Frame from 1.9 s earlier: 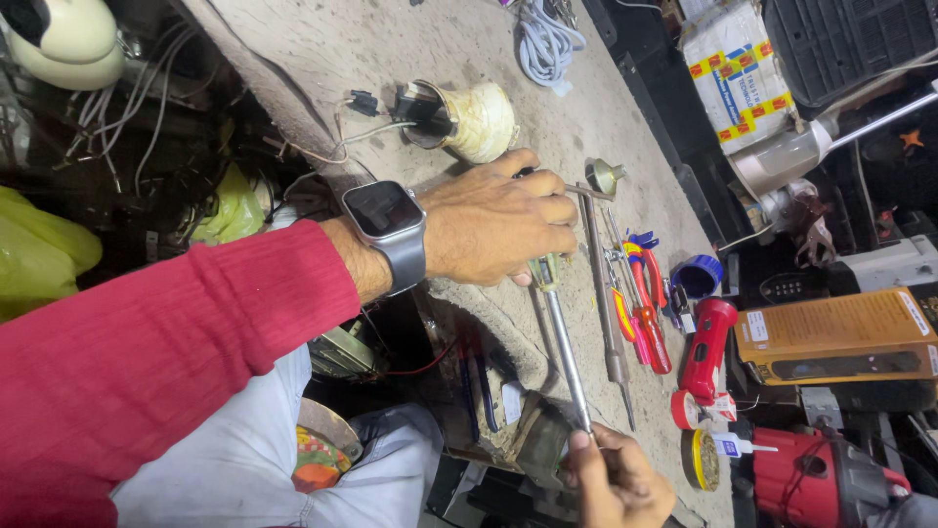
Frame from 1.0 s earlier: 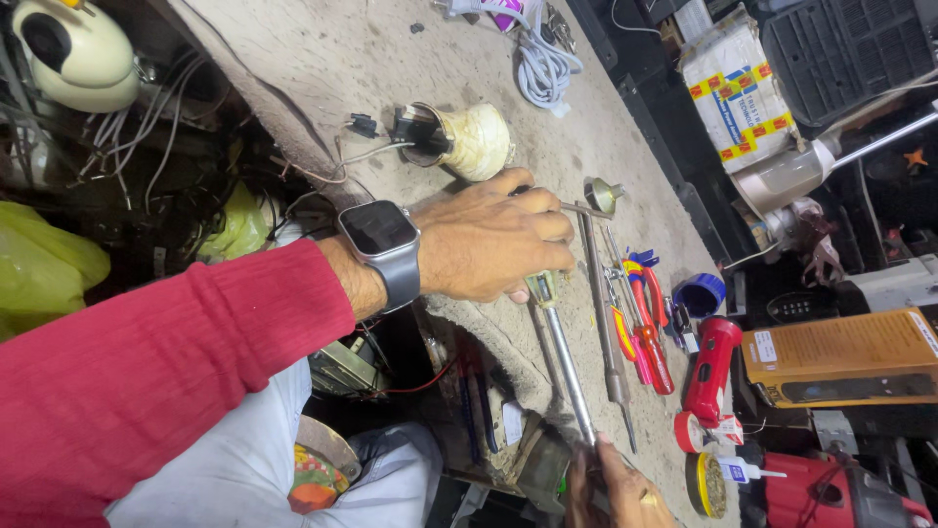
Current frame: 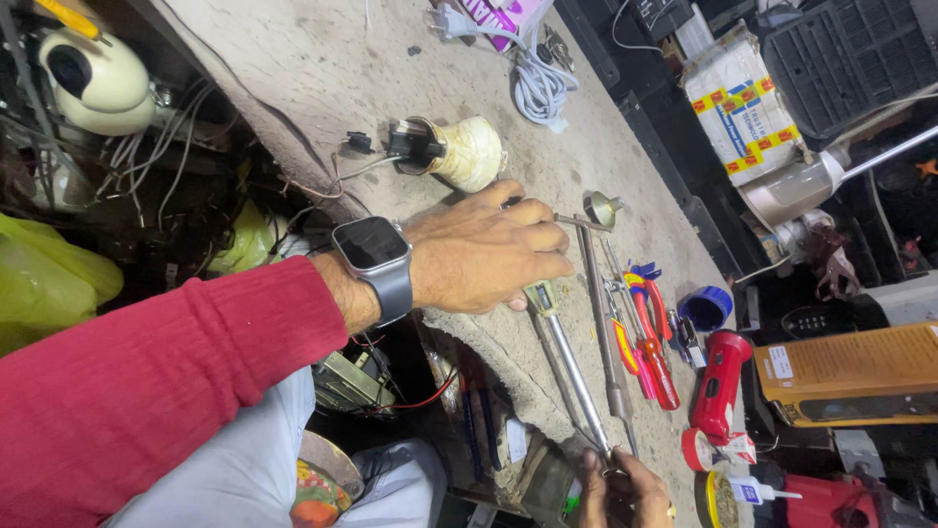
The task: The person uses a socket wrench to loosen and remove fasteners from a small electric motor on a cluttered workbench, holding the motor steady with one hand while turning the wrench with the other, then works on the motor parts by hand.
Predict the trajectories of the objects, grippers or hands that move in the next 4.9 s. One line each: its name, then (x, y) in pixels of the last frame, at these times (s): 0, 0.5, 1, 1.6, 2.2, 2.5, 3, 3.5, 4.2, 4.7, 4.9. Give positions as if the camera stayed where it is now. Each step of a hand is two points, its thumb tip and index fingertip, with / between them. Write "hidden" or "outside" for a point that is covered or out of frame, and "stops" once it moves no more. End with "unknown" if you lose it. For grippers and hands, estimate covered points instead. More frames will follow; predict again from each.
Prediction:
right hand: (590, 455)/(625, 456) (611, 473)/(608, 462) (605, 470)/(628, 459) (600, 471)/(619, 468) (586, 465)/(622, 464) (606, 465)/(597, 459) (622, 466)/(610, 463) (584, 463)/(592, 465) (601, 470)/(624, 479) (608, 486)/(602, 497) (590, 469)/(613, 478)

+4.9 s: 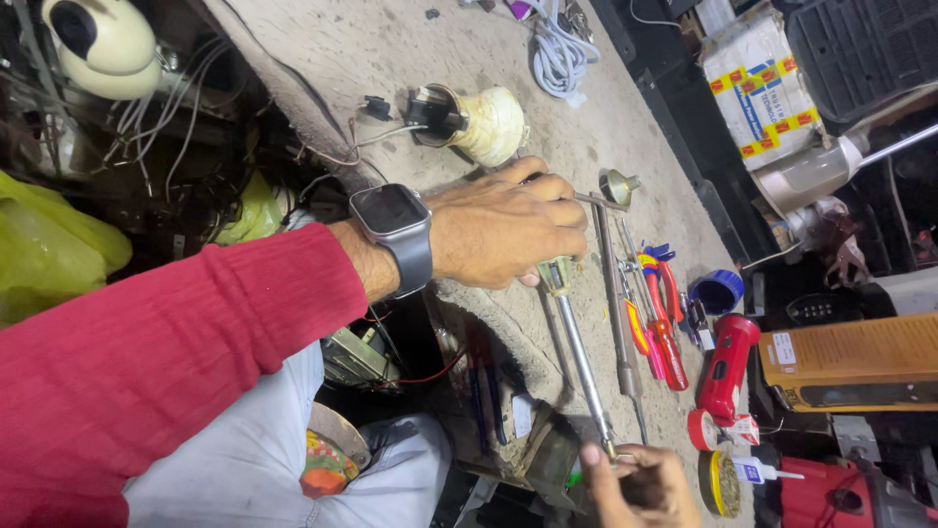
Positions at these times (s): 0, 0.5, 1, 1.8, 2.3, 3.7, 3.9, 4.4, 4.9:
electric motor with long steel shaft: (561, 295) (589, 262) (594, 259) (628, 207) (627, 210) (631, 202) (630, 206) (630, 200) (606, 243)
small metal blender blade: (616, 459) (722, 403) (717, 383) (806, 271) (795, 275) (817, 260) (807, 267) (824, 258) (724, 335)
left hand: (528, 285)/(573, 256) (554, 269)/(589, 222) (560, 264)/(586, 214) (598, 225)/(604, 170) (596, 229)/(600, 175) (600, 224)/(601, 166) (600, 227)/(599, 169) (596, 225)/(599, 115) (565, 251)/(605, 136)
right hand: (595, 448)/(617, 457) (730, 430)/(718, 385) (693, 376)/(711, 339) (794, 269)/(804, 247) (799, 262)/(783, 250) (813, 256)/(797, 238) (821, 259)/(791, 245) (817, 239)/(790, 224) (713, 321)/(700, 303)

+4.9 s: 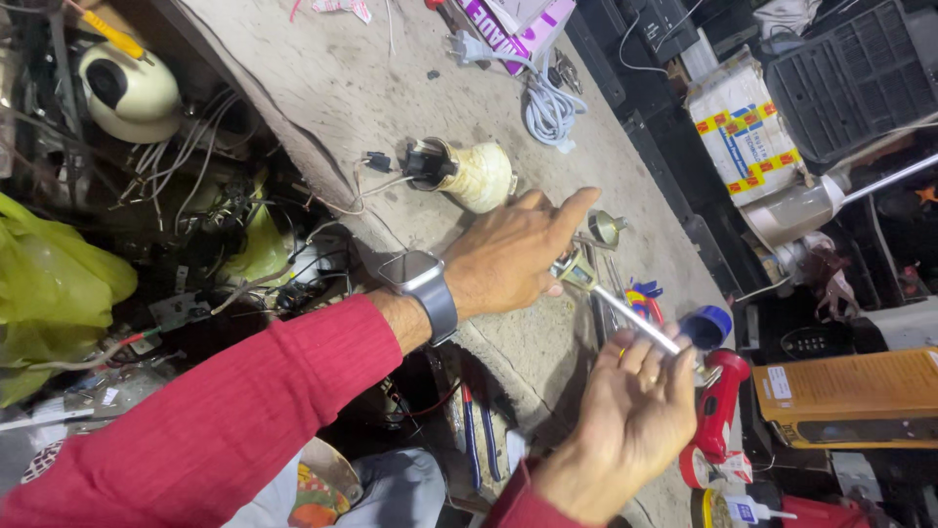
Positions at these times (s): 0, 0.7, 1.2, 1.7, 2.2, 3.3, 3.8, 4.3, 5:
electric motor with long steel shaft: (592, 285) (565, 315) (549, 342) stops
small metal blender blade: (706, 374) (630, 434) (592, 512) (586, 505) (586, 505) (595, 507) (576, 516) (599, 516) (591, 506)
left hand: (553, 291)/(588, 186) (529, 289)/(587, 239) (557, 290)/(574, 290) (559, 287)/(575, 287) stops
right hand: (695, 360)/(683, 342) (609, 433)/(637, 419) (582, 503)/(602, 510) (578, 504)/(605, 512) (572, 500)/(602, 511) (587, 505)/(614, 498) (617, 506)/(606, 508) (588, 508)/(611, 508) (576, 500)/(606, 508)

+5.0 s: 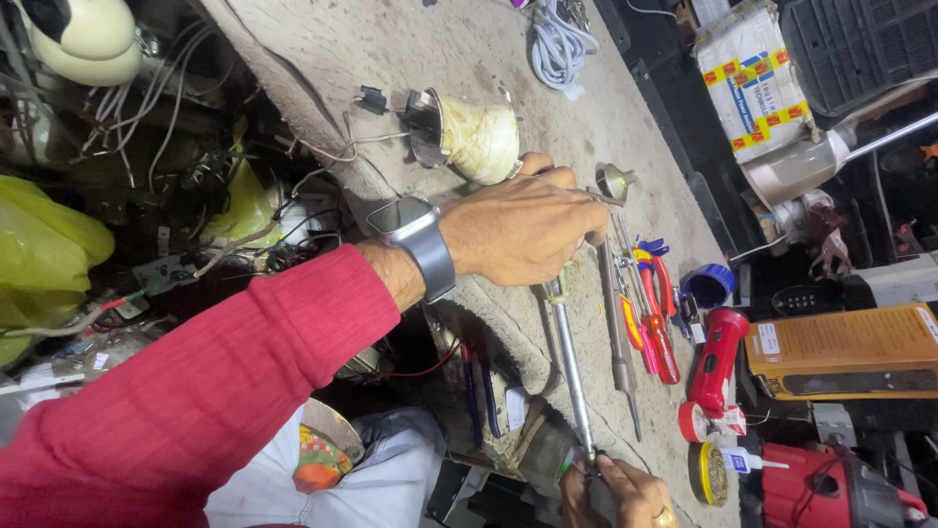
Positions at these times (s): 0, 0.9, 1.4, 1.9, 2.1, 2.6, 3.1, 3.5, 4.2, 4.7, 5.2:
small metal blender blade: (592, 463) (597, 462) (599, 462) (608, 451) (609, 453) (606, 454) (608, 449) hidden hidden (599, 456) (603, 461)
left hand: (562, 244)/(585, 237) (563, 241)/(586, 237) (566, 242)/(586, 234) (588, 230)/(585, 228) (594, 220)/(592, 217) (571, 243)/(597, 209) (569, 232)/(595, 218) stops
right hand: (578, 458)/(607, 466) (599, 463)/(585, 475) (582, 449)/(613, 459) (587, 440)/(616, 442) (577, 441)/(616, 434) (570, 444)/(608, 432) (581, 436)/(613, 427) (617, 452)/(585, 466) (583, 441)/(588, 440) (571, 449)/(593, 449) (596, 444)/(605, 451)

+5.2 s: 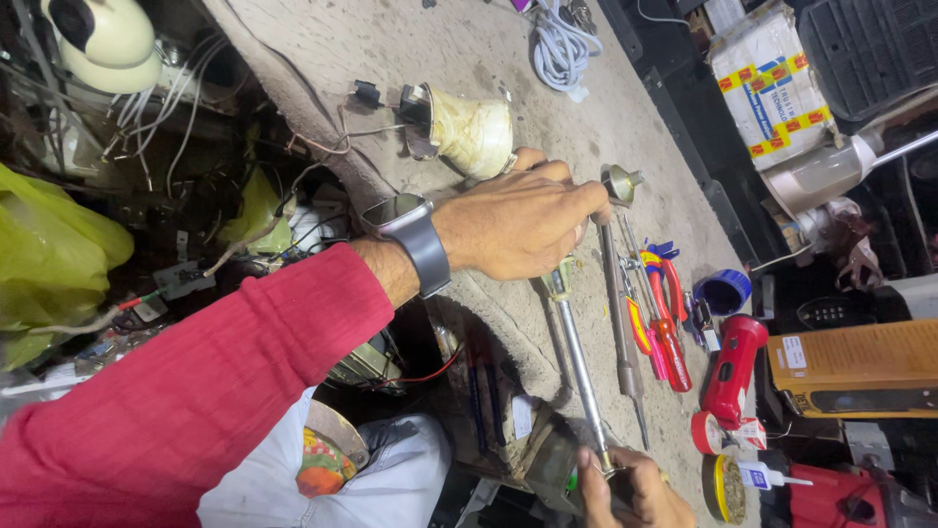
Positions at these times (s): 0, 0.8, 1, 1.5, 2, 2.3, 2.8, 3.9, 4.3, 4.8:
small metal blender blade: (610, 471) (611, 465) (615, 461) (626, 450) (622, 441) (616, 444) hidden (621, 454) stops
right hand: (603, 453)/(612, 461) (607, 459)/(606, 463) (589, 470)/(583, 467) (600, 442)/(641, 424) (596, 430)/(628, 425) (585, 433)/(630, 426) (609, 453)/(594, 454) (651, 458)/(587, 463) (603, 454)/(625, 440) (615, 472)/(630, 443)

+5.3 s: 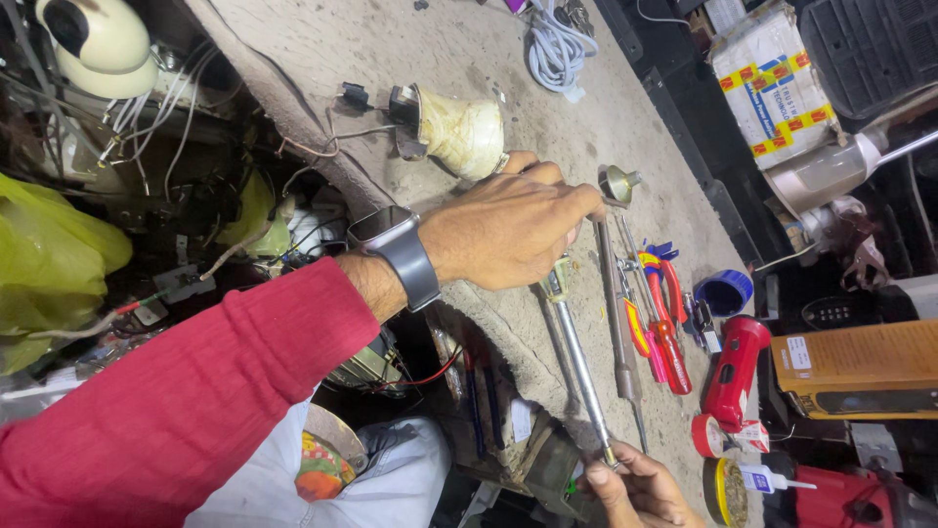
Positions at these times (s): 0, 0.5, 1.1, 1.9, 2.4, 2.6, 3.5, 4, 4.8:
electric motor with long steel shaft: (560, 301) (563, 303) (569, 307) (564, 310) (556, 299) (553, 297) (548, 296) (546, 300) (533, 282)
small metal blender blade: (614, 466) (620, 471) (628, 470) (630, 475) (610, 466) (603, 452) (599, 464) (595, 472) hidden
left hand: (562, 235)/(597, 215) (563, 234)/(595, 215) (556, 245)/(586, 218) (567, 251)/(587, 227) (569, 238)/(590, 220) (563, 236)/(590, 219) (562, 234)/(584, 217) (561, 410)/(571, 391) (560, 392)/(551, 373)
right hand: (599, 467)/(612, 448) (603, 485)/(650, 447) (662, 478)/(610, 467) (600, 469)/(640, 450) (587, 466)/(617, 448) (618, 464)/(589, 461) (582, 473)/(615, 436) (576, 478)/(605, 458) outside

